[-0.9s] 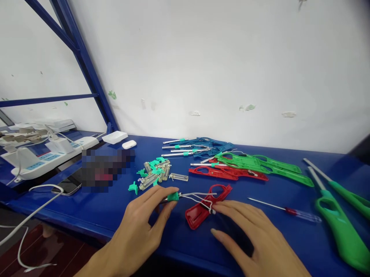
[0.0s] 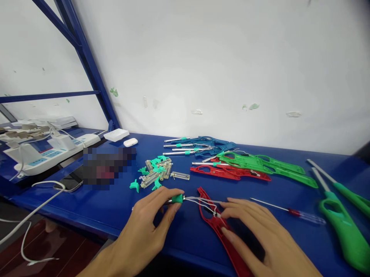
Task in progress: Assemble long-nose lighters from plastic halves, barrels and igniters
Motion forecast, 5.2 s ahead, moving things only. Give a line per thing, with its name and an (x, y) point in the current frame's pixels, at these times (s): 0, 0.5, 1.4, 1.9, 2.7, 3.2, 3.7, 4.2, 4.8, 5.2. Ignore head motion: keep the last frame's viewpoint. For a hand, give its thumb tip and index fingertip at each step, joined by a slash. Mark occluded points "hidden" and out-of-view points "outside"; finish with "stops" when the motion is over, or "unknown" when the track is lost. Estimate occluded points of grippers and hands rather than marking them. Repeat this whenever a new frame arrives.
metal barrel with teal collar and wired igniter: (172, 200) (172, 198) (171, 197) (175, 203) (164, 212) stops
left hand: (176, 202)/(184, 194) (175, 201)/(182, 193) (176, 201)/(180, 192) (176, 207)/(186, 197) (172, 215)/(185, 206) (171, 214)/(186, 208) (172, 218)/(186, 209) (171, 216)/(184, 212) (171, 217)/(186, 210) (171, 217)/(187, 215)
right hand: (228, 228)/(221, 215) (239, 237)/(225, 206) (240, 239)/(234, 211) (235, 234)/(234, 214) (229, 234)/(224, 232) (234, 233)/(225, 231) stops

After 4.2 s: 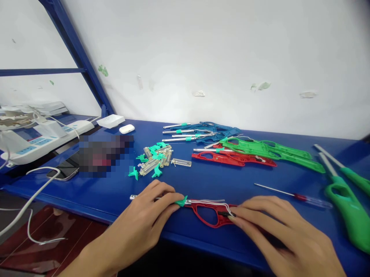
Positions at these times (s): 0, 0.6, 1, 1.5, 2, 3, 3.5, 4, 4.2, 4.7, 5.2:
left hand: (173, 203)/(186, 199) (173, 204)/(189, 197) (173, 204)/(189, 202) (173, 204)/(187, 200) (174, 204)/(188, 199) (177, 203)/(188, 196) (175, 203)/(189, 192) (179, 207)/(191, 199) (179, 207)/(190, 199) (177, 209)/(192, 199) (180, 205)/(193, 200)
right hand: (242, 217)/(230, 213) (241, 218)/(230, 214) (242, 219)/(229, 216) (241, 221)/(231, 216) (239, 219)/(232, 216) (242, 218)/(237, 214) (241, 216)/(236, 213) (243, 219)/(238, 215) stops

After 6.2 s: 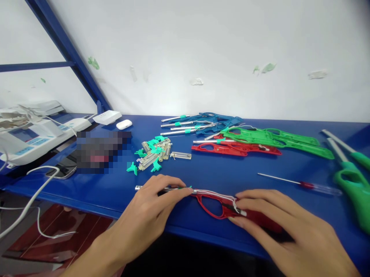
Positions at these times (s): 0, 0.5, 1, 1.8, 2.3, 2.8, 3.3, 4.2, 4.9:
left hand: (175, 195)/(193, 192) (167, 194)/(193, 195) (163, 194)/(194, 195) (175, 194)/(196, 184) (179, 192)/(192, 187) (177, 192)/(195, 191) (178, 194)/(197, 192) (179, 194)/(195, 193) (179, 194)/(194, 194)
right hand: (237, 216)/(237, 206) (237, 214)/(236, 205) (236, 216)/(236, 207) (236, 215)/(235, 206) (235, 215)/(235, 208) (236, 214)/(236, 208) (246, 209)/(233, 210) (248, 210)/(236, 213) (246, 214)/(234, 215)

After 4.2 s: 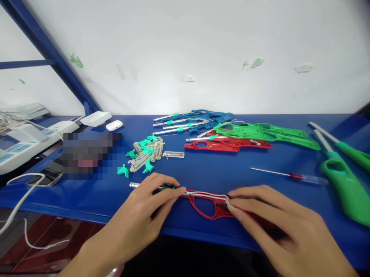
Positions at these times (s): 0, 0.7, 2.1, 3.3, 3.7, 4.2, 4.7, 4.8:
teal plastic trigger: hidden hidden (137, 162) (194, 193) (204, 206) (211, 206) stops
left hand: (172, 194)/(188, 192) (171, 195)/(187, 193) (152, 165)/(146, 165) (198, 194)/(201, 183) (206, 205)/(202, 211) (204, 202)/(209, 207) (201, 201)/(205, 208) (202, 201)/(203, 209)
right hand: (240, 206)/(228, 210) (237, 211)/(226, 212) stops

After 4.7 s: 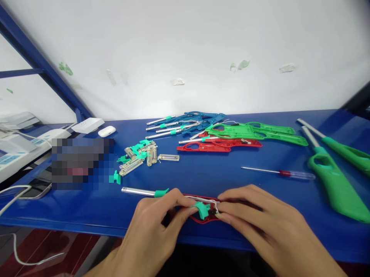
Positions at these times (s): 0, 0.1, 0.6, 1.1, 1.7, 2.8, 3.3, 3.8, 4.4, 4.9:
teal plastic trigger: (202, 209) (202, 209) (205, 211) (206, 211) (208, 213) (208, 216) (208, 208) (208, 207) (208, 205) (208, 203)
left hand: (193, 204)/(196, 211) (194, 204)/(195, 212) (200, 208)/(193, 218) (196, 210)/(206, 212) (190, 209)/(205, 212) (192, 207)/(206, 211) (189, 203)/(204, 201) (188, 204)/(203, 199) (185, 203)/(207, 201) (184, 203)/(207, 199)
right hand: (226, 216)/(214, 214) (226, 214)/(215, 213) (227, 216)/(220, 217) (228, 218)/(220, 219) (223, 220)/(220, 223) (226, 230)/(223, 235) (223, 212)/(223, 214) stops

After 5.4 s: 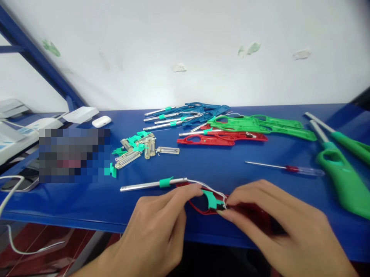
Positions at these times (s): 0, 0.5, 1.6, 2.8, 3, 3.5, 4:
red plastic lighter half: (225, 203) (225, 202) (223, 202) (219, 200) (218, 200) (219, 201) (223, 203)
teal plastic trigger: (212, 200) (211, 199) (208, 197) (205, 197) (205, 197) (206, 196) (210, 198)
left hand: (180, 203)/(204, 191) (180, 207)/(206, 192) (193, 209)/(200, 206) (193, 208)/(203, 208) (193, 206)/(203, 205) (186, 208)/(208, 197) (182, 210)/(210, 206)
right hand: (224, 209)/(230, 209) (229, 210)/(211, 205) (236, 213)/(212, 200) (234, 211)/(205, 199) (232, 209)/(207, 199) (240, 212)/(207, 195) (249, 209)/(228, 203)

